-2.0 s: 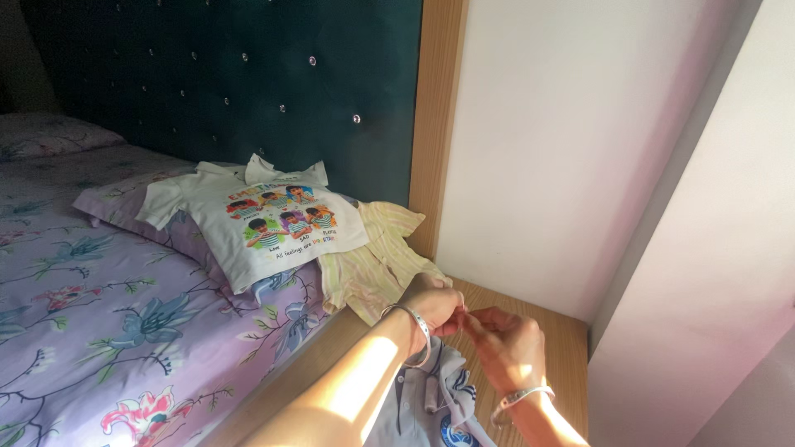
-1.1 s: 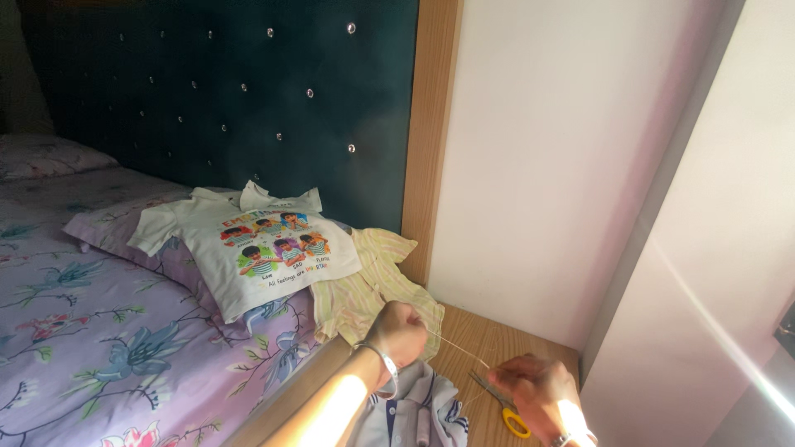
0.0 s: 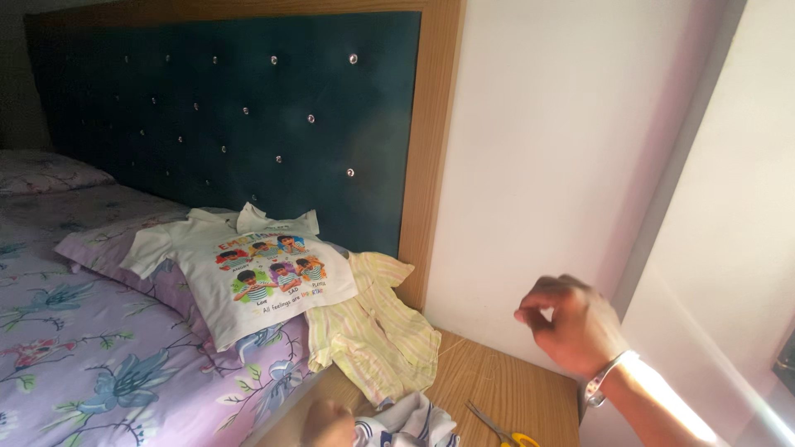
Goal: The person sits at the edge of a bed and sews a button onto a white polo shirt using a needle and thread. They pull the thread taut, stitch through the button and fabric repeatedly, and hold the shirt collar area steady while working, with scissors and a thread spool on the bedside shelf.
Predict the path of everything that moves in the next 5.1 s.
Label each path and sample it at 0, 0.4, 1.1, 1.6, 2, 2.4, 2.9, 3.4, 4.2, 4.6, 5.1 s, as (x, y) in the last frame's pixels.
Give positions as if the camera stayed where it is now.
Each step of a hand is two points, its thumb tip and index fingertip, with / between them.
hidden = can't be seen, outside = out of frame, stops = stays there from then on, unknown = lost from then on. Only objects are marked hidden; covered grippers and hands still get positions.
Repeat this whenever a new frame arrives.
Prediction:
white polo shirt with blue logo: (407, 426) (407, 426) (407, 426) (407, 426) (453, 406) (449, 425) (459, 421) (426, 417) (407, 402) (407, 388) (396, 370)
white thread spool: outside outside outside hidden hidden hidden (421, 424) hidden hidden hidden outside
sewing needle with white thread: (514, 314) (508, 260) (559, 231) (605, 254) (623, 258) (633, 286) (536, 338) (533, 338) (415, 405) (369, 440) (395, 434)
left hand: (350, 404)/(353, 410) (369, 425)/(368, 430) (414, 443)/(410, 442) (420, 446)/(415, 442) outside/(440, 440) outside (407, 416)/(407, 395) (343, 431)/(339, 430) outside (361, 444)/(358, 442) outside/(381, 436)
right hand: (522, 311)/(523, 312) (518, 258)/(515, 261) (580, 228)/(577, 228) (622, 250)/(620, 249) (638, 258)/(643, 259) (650, 288)/(659, 290) (546, 335)/(551, 333) (541, 339)/(545, 344) (432, 435)/(424, 407) outside/(373, 445) (406, 436)/(403, 438)

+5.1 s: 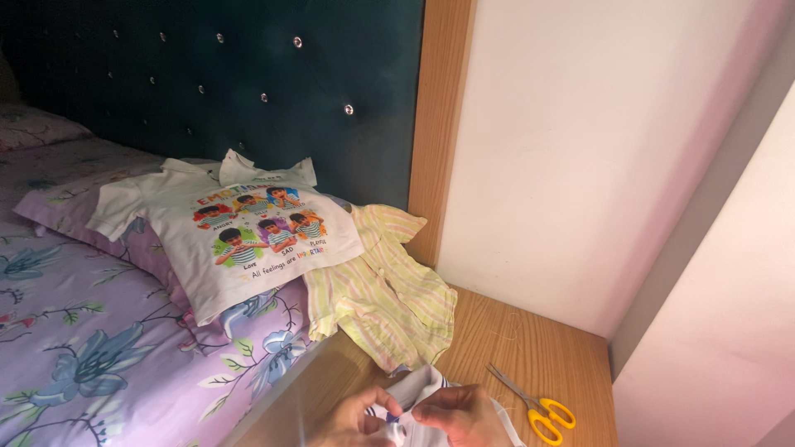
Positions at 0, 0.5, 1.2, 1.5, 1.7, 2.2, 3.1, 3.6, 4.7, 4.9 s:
white polo shirt with blue logo: (429, 416) (431, 414) (442, 437) (441, 426) (440, 428) outside outside (421, 440) (432, 441) (439, 446)
yellow-handled scissors: (538, 409) (538, 409) (538, 409) (534, 405) (533, 419) (494, 442) outside (445, 432) outside outside
white thread spool: (395, 433) (384, 418) (403, 390) (385, 400) (381, 403) (391, 386) (387, 414) (385, 433) hidden hidden
sewing needle with white thread: (410, 413) (420, 426) hidden hidden hidden hidden hidden hidden hidden hidden
left hand: (389, 440)/(394, 412) (407, 429)/(405, 427) (424, 414)/(411, 414) (408, 421)/(392, 424) (405, 423)/(389, 434) (415, 409)/(413, 413) outside outside outside outside
right hand: (422, 416)/(419, 417) (432, 427)/(430, 428) (540, 390)/(541, 379) (541, 424)/(557, 412) (537, 436)/(556, 431) (496, 404)/(493, 444) outside (426, 442)/(433, 443) outside outside

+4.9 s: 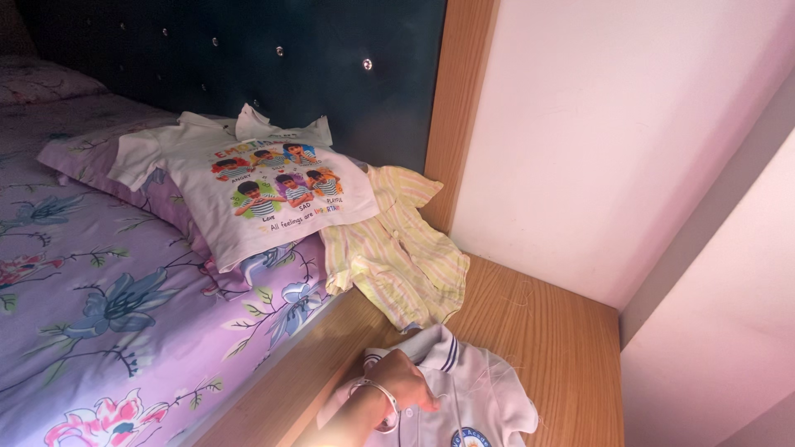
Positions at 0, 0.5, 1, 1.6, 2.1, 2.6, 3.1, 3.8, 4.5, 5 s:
white polo shirt with blue logo: (447, 397) (454, 403) (453, 400) (451, 407) (439, 438) (432, 445) (409, 403) stops
yellow-handled scissors: (469, 406) (461, 417) (454, 429) (449, 430) (557, 429) (542, 430) hidden hidden hidden hidden
white thread spool: hidden hidden hidden hidden hidden hidden (446, 341) (563, 313) (539, 319) (535, 312)
left hand: (432, 407)/(424, 398) (431, 401)/(422, 389) (433, 401)/(430, 388) (435, 389)/(432, 379) (427, 392)/(424, 388) (436, 375)/(429, 372) (450, 345)/(445, 343) (429, 277)/(425, 280) (446, 257)/(445, 258) (492, 162)/(495, 167)
right hand: (448, 424)/(460, 424) (472, 442)/(478, 441) outside (474, 433)/(469, 425) (535, 432)/(549, 440) (545, 422)/(548, 417) (450, 364)/(465, 361) (583, 307)/(581, 318) (542, 327)/(560, 332) (551, 269)/(549, 266)

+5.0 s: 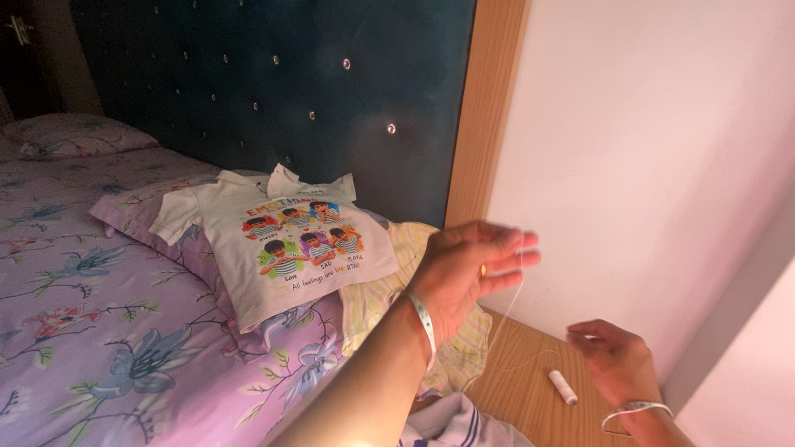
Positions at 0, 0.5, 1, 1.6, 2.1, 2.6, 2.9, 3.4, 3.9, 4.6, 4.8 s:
sewing needle with white thread: hidden (510, 418) (517, 407) (510, 418) (504, 420) (506, 419) (505, 437) outside (493, 428) (480, 441) (478, 441)
left hand: (513, 238)/(516, 242) (515, 408)/(512, 409) (513, 407)/(512, 407) (504, 419)/(495, 416) (497, 420)/(486, 419) (495, 429)/(499, 435) (495, 445)/(495, 443) outside (485, 433)/(479, 424) (477, 437)/(475, 434) (478, 433)/(476, 431)
right hand: (575, 339)/(574, 335) (521, 418)/(508, 391) (499, 432)/(520, 392) (501, 432)/(515, 417) (511, 432)/(512, 425) (511, 422)/(514, 425) (513, 437)/(512, 438) outside/(507, 433) (504, 429)/(510, 432) (486, 444)/outside outside/(481, 446)

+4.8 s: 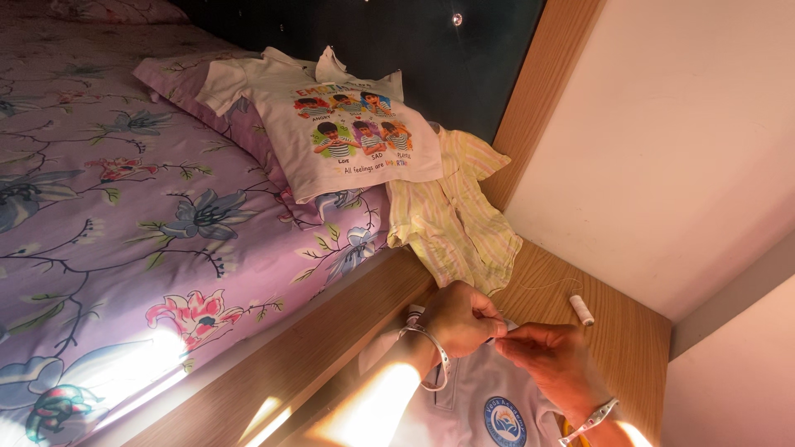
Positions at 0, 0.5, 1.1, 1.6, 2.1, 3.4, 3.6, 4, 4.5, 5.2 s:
sewing needle with white thread: (499, 338) (500, 340) (504, 344) (509, 352) (502, 348) (506, 367) (510, 365) (510, 368) (508, 369) (500, 347)
left hand: (502, 330)/(499, 329) (500, 332)/(495, 328) (500, 339)/(493, 332) (503, 347)/(498, 339) (496, 336)/(491, 338) (505, 360)/(501, 357) (505, 357)/(503, 356) (507, 361)/(503, 356) (506, 362)/(502, 358) (489, 340)/(486, 344)
right hand: (502, 344)/(500, 344) (506, 346)/(509, 348) (509, 350)/(514, 350) (509, 364)/(505, 348) (515, 364)/(511, 365) (502, 373)/(509, 369) (507, 376)/(515, 372) (506, 376)/(525, 377) (513, 380)/(512, 368) (524, 354)/(518, 362)

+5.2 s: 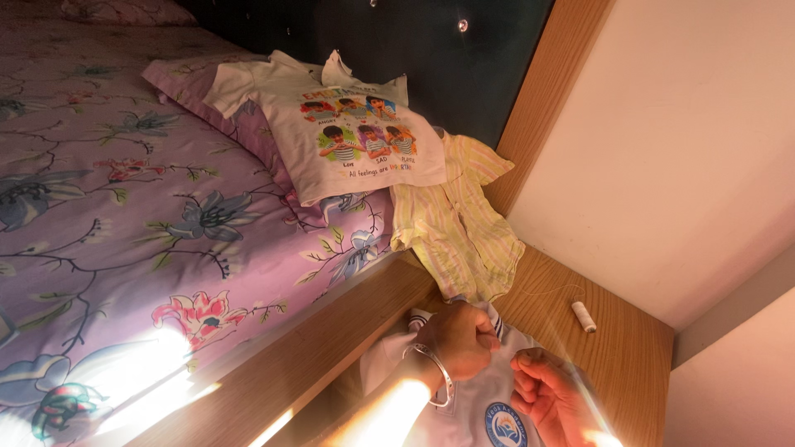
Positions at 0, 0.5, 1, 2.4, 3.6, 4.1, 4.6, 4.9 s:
sewing needle with white thread: (502, 351) (507, 361) (513, 364) (518, 370) (518, 367) (525, 374) (521, 366) (525, 364)
left hand: (491, 344)/(489, 348) (508, 350)/(506, 352) (511, 355)/(510, 356) (511, 365)/(508, 361) (512, 363)/(513, 363) (517, 372)/(515, 365) (513, 359)/(509, 357) (513, 367)/(516, 367)
right hand: (526, 359)/(520, 366) (509, 364)/(514, 363) (515, 364)/(520, 364) (518, 376)/(525, 372) (524, 374)/(523, 364) (526, 374)/(535, 370) (531, 375)/(530, 375) (553, 358)/(540, 361)

